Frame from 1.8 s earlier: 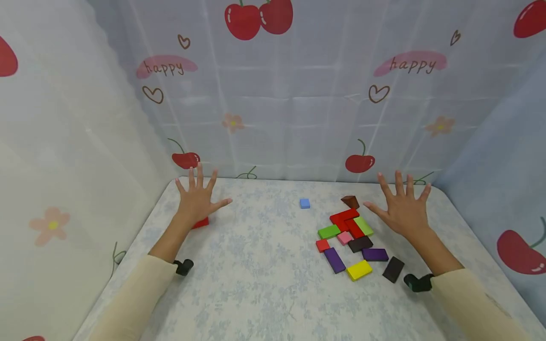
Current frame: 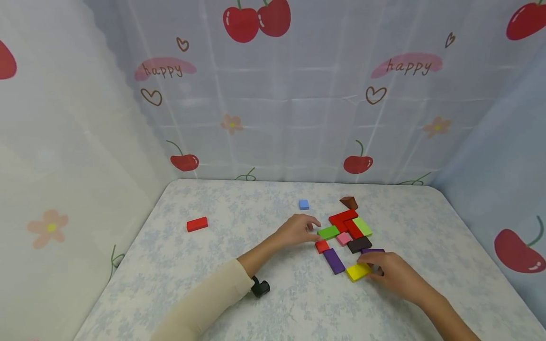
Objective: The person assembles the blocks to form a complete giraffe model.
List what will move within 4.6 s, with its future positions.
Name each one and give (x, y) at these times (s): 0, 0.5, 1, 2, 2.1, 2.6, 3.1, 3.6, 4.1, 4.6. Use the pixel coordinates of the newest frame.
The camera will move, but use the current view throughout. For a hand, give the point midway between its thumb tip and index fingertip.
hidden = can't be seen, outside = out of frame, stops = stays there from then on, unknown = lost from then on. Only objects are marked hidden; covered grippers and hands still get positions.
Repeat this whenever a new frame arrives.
green rectangular block: (328, 232) (328, 232) (327, 232) (275, 245) (267, 249) (254, 257) stops
yellow rectangular block: (358, 271) (357, 273) (358, 273) (327, 263) (317, 260) (291, 262) (281, 260) (280, 261) stops
left hand: (324, 234) (327, 235) (324, 236) (272, 249) (265, 252) (252, 260) (250, 261) (249, 258) stops
right hand: (363, 273) (362, 274) (363, 276) (334, 266) (325, 263) (298, 264) (287, 262) stops

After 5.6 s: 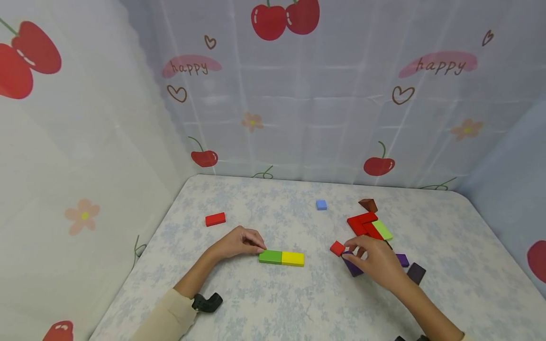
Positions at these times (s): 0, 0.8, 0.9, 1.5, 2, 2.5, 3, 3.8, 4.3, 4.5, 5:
purple rectangular block: (352, 265) (352, 262) (353, 261) (339, 261) (302, 279) (281, 280) (274, 279) (266, 271) stops
right hand: (346, 252) (357, 268) (357, 268) (344, 268) (309, 284) (290, 287) (284, 286) (275, 277) stops

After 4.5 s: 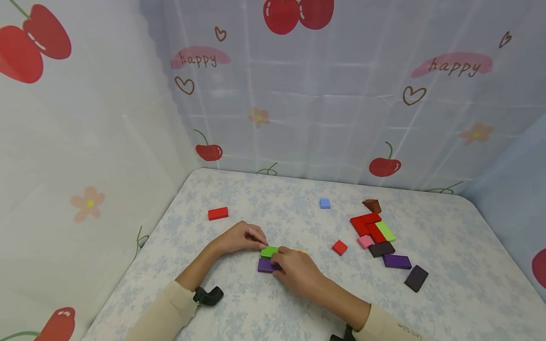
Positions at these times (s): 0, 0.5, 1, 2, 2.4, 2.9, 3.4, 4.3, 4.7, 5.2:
dark brown rectangular block: (416, 278) (416, 278) (416, 278) (416, 278) (416, 278) (416, 278) (416, 280) (414, 283) (411, 286) (387, 284)
right hand: (275, 270) (276, 272) (275, 269) (279, 267) (278, 266) (312, 263) (383, 261) (415, 282) (417, 290) (395, 292)

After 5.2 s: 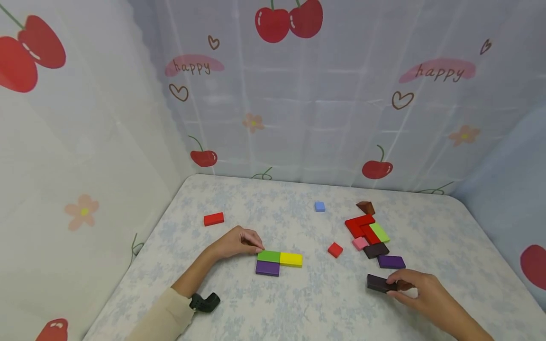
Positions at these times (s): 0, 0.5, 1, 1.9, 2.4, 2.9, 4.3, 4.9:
dark brown rectangular block: (381, 284) (351, 286) (323, 288) (299, 277) (297, 276) (294, 273) (289, 271) (290, 271)
right hand: (390, 292) (358, 293) (332, 292) (305, 283) (305, 283) (302, 281) (297, 278) (309, 261)

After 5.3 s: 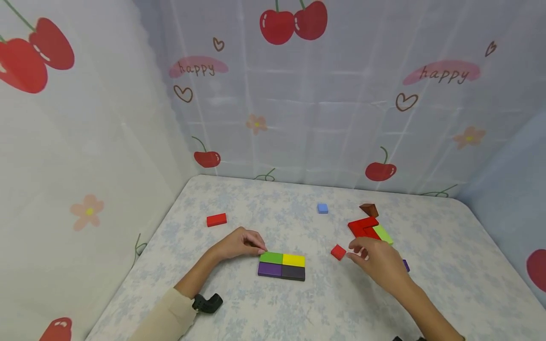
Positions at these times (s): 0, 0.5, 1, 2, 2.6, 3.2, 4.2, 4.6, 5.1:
purple rectangular block: (405, 265) (405, 265) (394, 267) (379, 262) (322, 272) (276, 298) (266, 305) (262, 296) (260, 288)
right hand: (351, 255) (392, 264) (394, 269) (378, 265) (323, 277) (278, 301) (270, 313) (267, 304) (265, 296)

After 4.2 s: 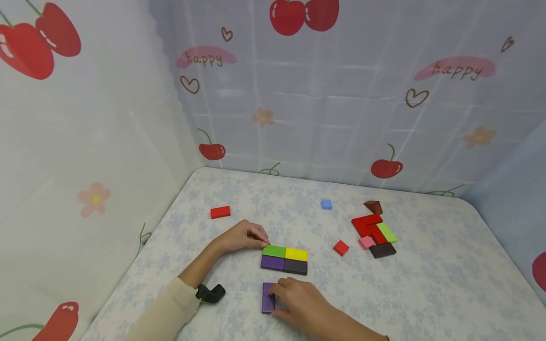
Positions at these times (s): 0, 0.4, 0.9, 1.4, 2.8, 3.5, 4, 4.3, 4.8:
purple rectangular block: (269, 297) (265, 288) (263, 281) stops
right hand: (272, 306) (269, 297) (268, 289) (267, 289) (367, 244) (383, 254) (385, 254) (387, 253) (375, 250)

